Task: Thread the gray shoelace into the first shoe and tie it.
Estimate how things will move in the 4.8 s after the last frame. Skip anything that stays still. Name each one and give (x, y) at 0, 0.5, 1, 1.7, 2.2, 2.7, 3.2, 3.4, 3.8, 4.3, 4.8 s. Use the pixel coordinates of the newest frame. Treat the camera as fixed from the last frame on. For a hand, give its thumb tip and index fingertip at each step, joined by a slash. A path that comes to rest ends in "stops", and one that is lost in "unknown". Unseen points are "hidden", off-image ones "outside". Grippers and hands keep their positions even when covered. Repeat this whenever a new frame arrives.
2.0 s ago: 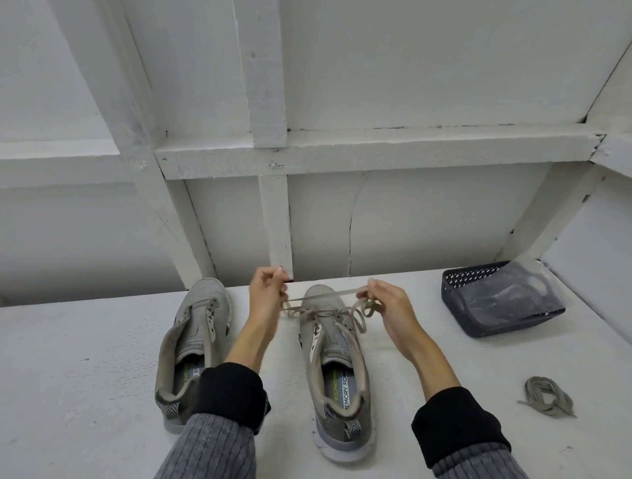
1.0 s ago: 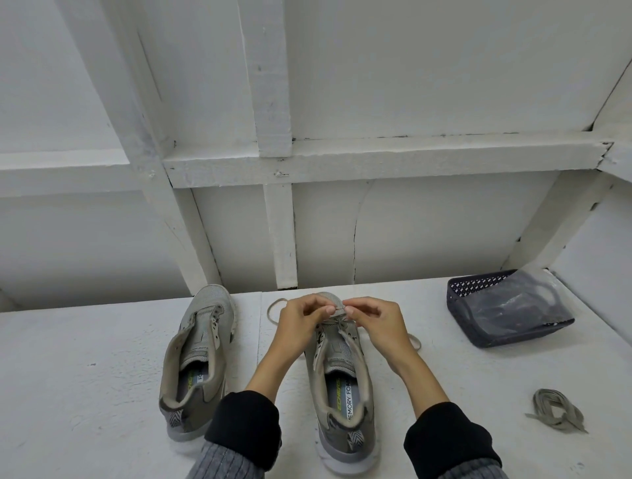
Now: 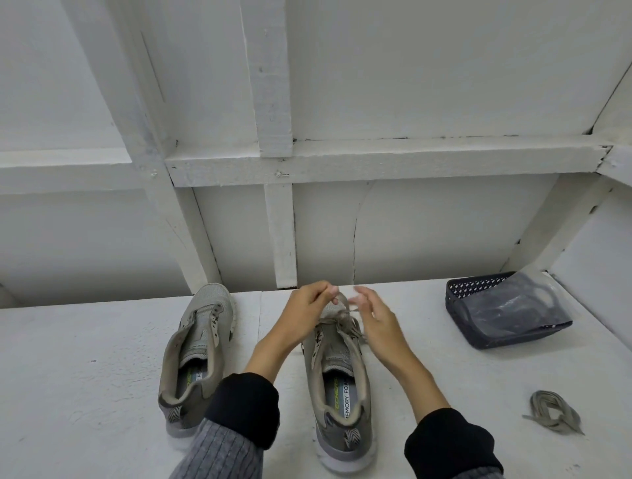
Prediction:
gray shoelace: (343, 308) (346, 309) (355, 292) (343, 288) (348, 280) (350, 282) (363, 319) (341, 304) (331, 308) (362, 322) (364, 324)
left hand: (337, 285)/(337, 304) (322, 279)/(320, 300) (322, 283)/(321, 302) (316, 316)/(323, 313) (312, 310)/(318, 317) (314, 315)/(319, 316) (334, 295)/(335, 309) (329, 282)/(329, 301) (322, 287)/(323, 307) (274, 292)/(283, 297) (298, 268)/(306, 286)
right hand: (357, 296)/(345, 295) (381, 296)/(382, 289) (391, 282)/(387, 303) (350, 265)/(350, 288) (357, 242)/(355, 265) (361, 242)/(356, 264) (377, 295)/(373, 292) (341, 289)/(334, 300) (330, 293)/(324, 315) (364, 275)/(362, 289) (362, 280)/(375, 299)

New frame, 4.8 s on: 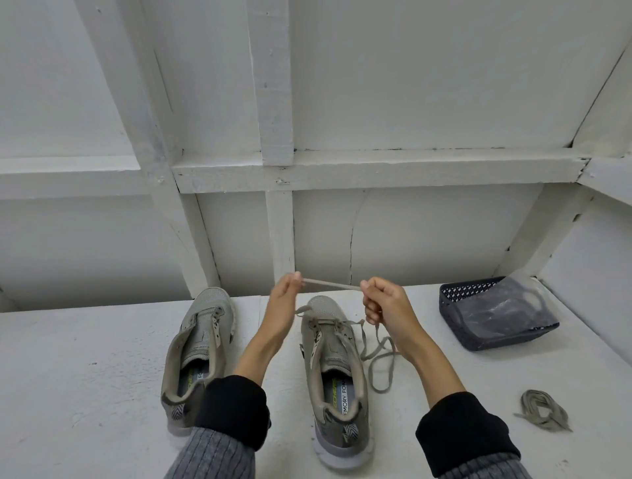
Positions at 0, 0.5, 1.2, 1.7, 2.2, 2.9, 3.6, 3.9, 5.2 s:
gray shoelace: (361, 324) (356, 327) (332, 320) (331, 322) (336, 324) (346, 324) (354, 325) (358, 332) (358, 334)
left hand: (298, 271)/(306, 289) (330, 294)/(343, 308) (325, 303)/(333, 305) (319, 310)/(320, 314) (334, 325)/(336, 328) (334, 323)/(332, 331) (328, 317)/(327, 330) (322, 315)/(323, 325) (313, 317)/(317, 313)
right hand: (359, 282)/(371, 300) (345, 293)/(347, 311) (338, 310)/(337, 312) (339, 331)/(338, 323) (354, 337)/(343, 328) (358, 305)/(354, 307) (363, 300)/(362, 308) (360, 307)/(364, 313) (396, 306)/(391, 312)

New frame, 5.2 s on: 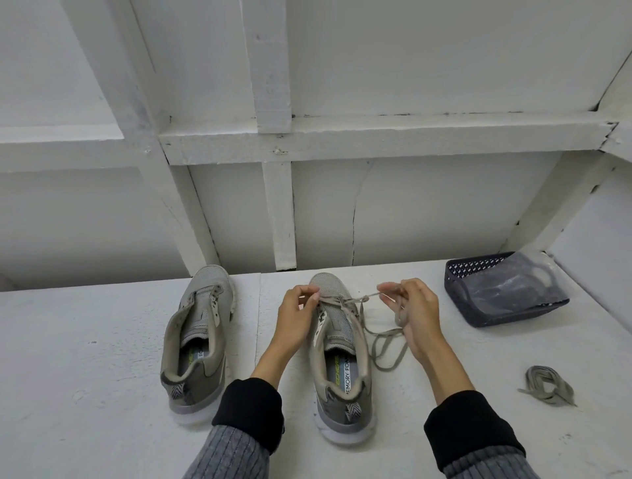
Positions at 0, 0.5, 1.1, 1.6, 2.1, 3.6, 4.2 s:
gray shoelace: (361, 311) (360, 308) (347, 305) (352, 307) (362, 322) (338, 285) (336, 290)
left hand: (314, 294)/(318, 291) (332, 301)/(321, 295) (314, 301)/(305, 294) (318, 299)/(314, 290) (342, 289)/(340, 300) (293, 259)/(290, 249) (317, 269)/(315, 262)
right hand: (401, 283)/(396, 289) (366, 322)/(375, 320) (352, 307)/(347, 312) (359, 317)/(356, 326) (380, 307)/(372, 308) (351, 276)/(348, 284) (334, 278)/(328, 272)

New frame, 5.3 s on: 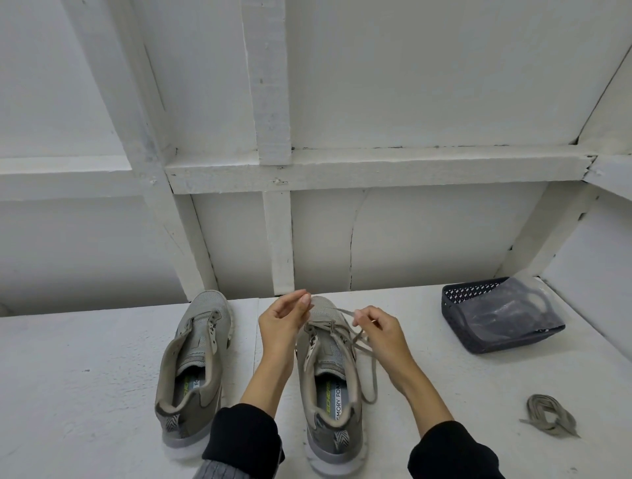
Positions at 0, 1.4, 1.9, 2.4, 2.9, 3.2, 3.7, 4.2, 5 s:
gray shoelace: (346, 326) (339, 330) (367, 337) (327, 329) (333, 330) (331, 327) (328, 325) (327, 327) (320, 326)
left hand: (311, 298)/(307, 291) (296, 338)/(303, 345) (306, 325)/(310, 334) (267, 307)/(276, 307) (293, 318)/(293, 325) (268, 316)/(268, 322) (263, 306)/(274, 315) (309, 324)/(313, 325) (307, 320)/(311, 323)
right hand: (355, 310)/(352, 327) (314, 326)/(314, 329) (312, 328)/(310, 329) (329, 333)/(332, 338) (327, 346)/(339, 343) (342, 342)/(345, 348) (355, 341)/(358, 353) (346, 325)/(349, 342) (321, 323)/(318, 332)

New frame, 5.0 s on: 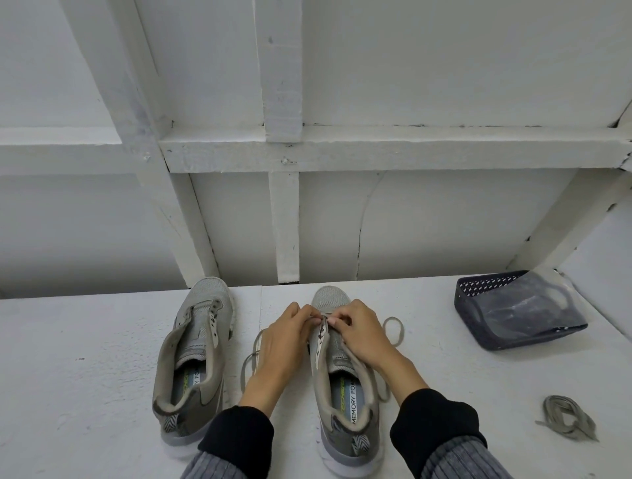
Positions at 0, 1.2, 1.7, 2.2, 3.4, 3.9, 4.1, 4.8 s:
gray shoelace: (328, 319) (336, 322) (347, 322) (351, 313) (346, 313) (350, 322) (353, 324) (339, 321)
left hand: (315, 313)/(318, 315) (322, 279)/(338, 292) (343, 309)/(339, 299) (299, 289)/(302, 284) (260, 289)/(266, 294) (343, 310)/(344, 321) (351, 312)/(353, 318) (345, 320)/(347, 326)
right hand: (329, 315)/(325, 325) (375, 317)/(367, 319) (355, 316)/(358, 310) (392, 279)/(390, 293) (398, 309)/(385, 312) (369, 307)/(366, 305) (360, 308)/(364, 305) (373, 339)/(358, 330)

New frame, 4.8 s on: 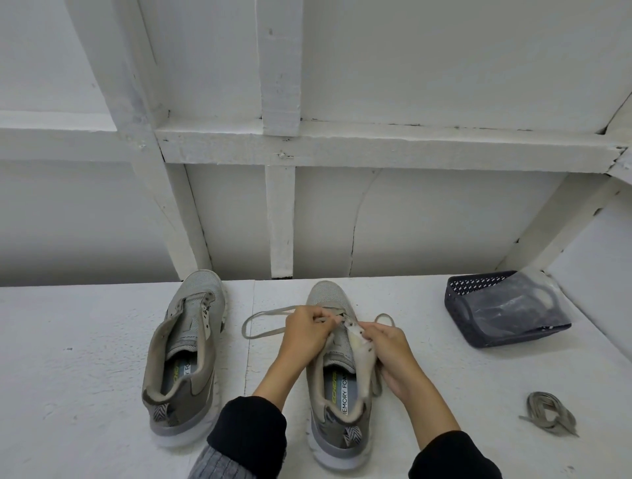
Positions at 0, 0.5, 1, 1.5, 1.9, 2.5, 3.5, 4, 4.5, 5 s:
gray shoelace: (331, 316) (342, 319) (359, 324) (358, 316) (350, 318) (358, 324) (367, 336) (373, 338) (383, 333) (372, 330)
left hand: (337, 315)/(339, 320) (348, 319)/(350, 326) (334, 307)/(338, 327) (323, 300)/(328, 318) (310, 290)/(314, 314) (309, 290)/(316, 302) (327, 340)/(328, 314) (331, 333)/(326, 312) (326, 328)/(328, 316) (325, 325)/(328, 317)
right hand: (364, 334)/(349, 325) (357, 317)/(349, 319) (390, 282)/(385, 283) (382, 289)/(379, 293) (364, 322)/(361, 324) (386, 297)/(383, 301) (379, 348)/(377, 362) (392, 355)/(386, 344) (414, 345)/(408, 330) (393, 332)/(382, 313)

